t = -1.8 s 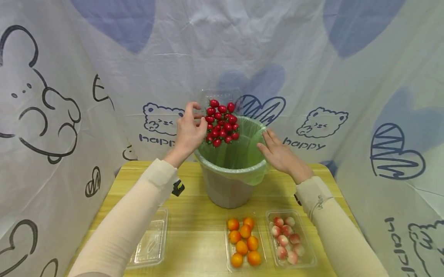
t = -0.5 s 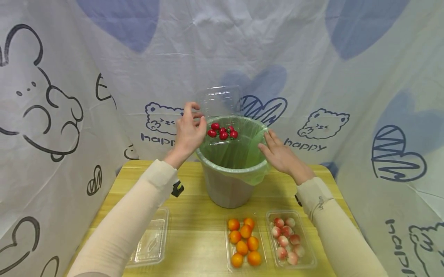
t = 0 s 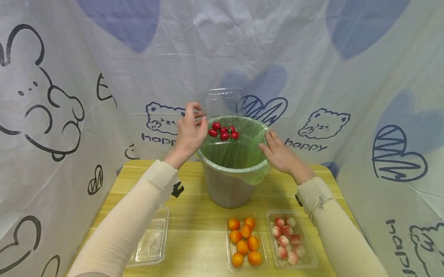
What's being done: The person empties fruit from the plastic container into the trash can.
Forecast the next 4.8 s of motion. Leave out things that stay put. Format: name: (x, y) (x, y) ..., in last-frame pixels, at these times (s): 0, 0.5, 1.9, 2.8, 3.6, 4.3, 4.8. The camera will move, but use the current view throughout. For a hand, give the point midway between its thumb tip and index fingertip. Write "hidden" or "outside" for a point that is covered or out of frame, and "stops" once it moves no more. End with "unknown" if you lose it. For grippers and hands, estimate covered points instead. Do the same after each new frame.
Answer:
clear plastic container: (224, 116) (225, 117) (217, 115) (207, 122) (203, 132) (196, 145) (194, 161)
left hand: (203, 115) (204, 115) (198, 113) (187, 119) (185, 129) (177, 140) (177, 153)

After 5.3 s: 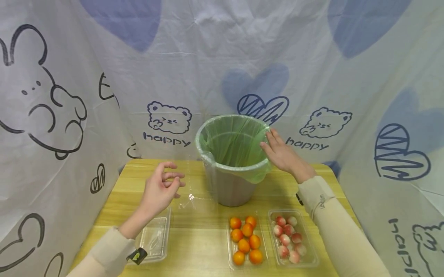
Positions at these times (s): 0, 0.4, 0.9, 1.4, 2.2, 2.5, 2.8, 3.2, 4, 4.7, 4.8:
clear plastic container: (193, 182) (192, 189) (192, 199) (200, 216) (202, 230) (202, 233) (201, 236) (199, 237) (196, 236) stops
left hand: (179, 171) (179, 178) (180, 191) (186, 203) (188, 214) (187, 217) (186, 220) (183, 221) (182, 219) (204, 216) (210, 219)

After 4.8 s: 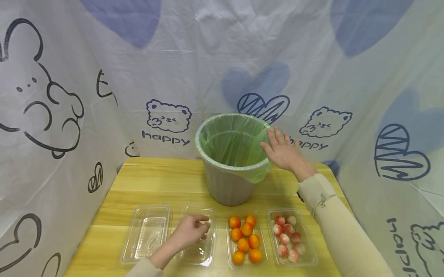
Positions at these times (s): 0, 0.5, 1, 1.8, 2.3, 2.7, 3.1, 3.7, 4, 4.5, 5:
clear plastic container: (246, 239) (246, 239) (246, 239) (247, 239) (247, 238) (238, 229) (234, 223) (231, 212) (232, 208) (232, 196) (230, 161)
bunch of small oranges: (246, 239) (246, 239) (246, 239) (246, 240) (246, 239) (238, 229) (234, 223) (232, 215) (232, 212) (232, 199) (230, 164)
left hand: (210, 218) (222, 223) (223, 225) (229, 227) (229, 225) (221, 215) (216, 207) (212, 197) (210, 193) (208, 181) (208, 153)

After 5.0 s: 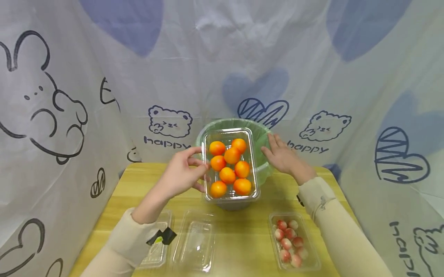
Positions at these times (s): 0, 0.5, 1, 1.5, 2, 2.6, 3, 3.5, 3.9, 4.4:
clear plastic container: (230, 165) (232, 139) (231, 131) (228, 129) (227, 126) (228, 123) (227, 120) stops
bunch of small oranges: (230, 168) (232, 143) (232, 135) (229, 134) (227, 129) (228, 124) (227, 122) (231, 134) stops
left hand: (209, 157) (211, 136) (212, 128) (211, 130) (211, 126) (210, 124) (210, 123) stops

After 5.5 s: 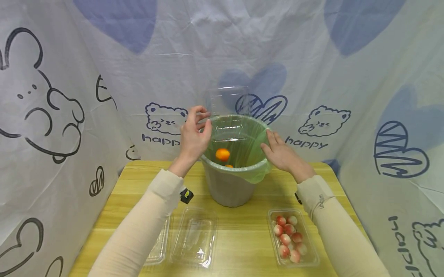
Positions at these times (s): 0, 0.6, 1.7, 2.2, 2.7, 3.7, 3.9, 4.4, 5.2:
clear plastic container: (229, 115) (229, 114) (227, 138) (228, 152) (225, 171) (231, 222) (234, 226) (238, 235) (243, 242)
bunch of small oranges: (223, 157) (242, 165) stops
left hand: (207, 118) (207, 118) (206, 137) (207, 150) (204, 168) (213, 208) (215, 211) (220, 219) (227, 224)

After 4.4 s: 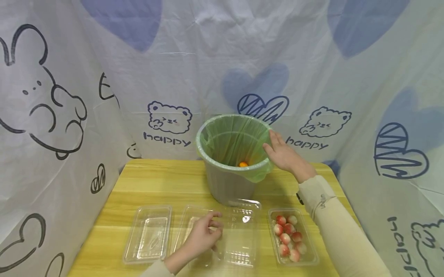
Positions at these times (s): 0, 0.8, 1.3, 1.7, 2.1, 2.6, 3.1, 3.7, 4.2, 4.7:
clear plastic container: (239, 234) (243, 240) (244, 242) stops
left hand: (222, 218) (227, 223) (227, 226) (227, 227) (217, 209) (189, 143) (202, 126) (204, 129) stops

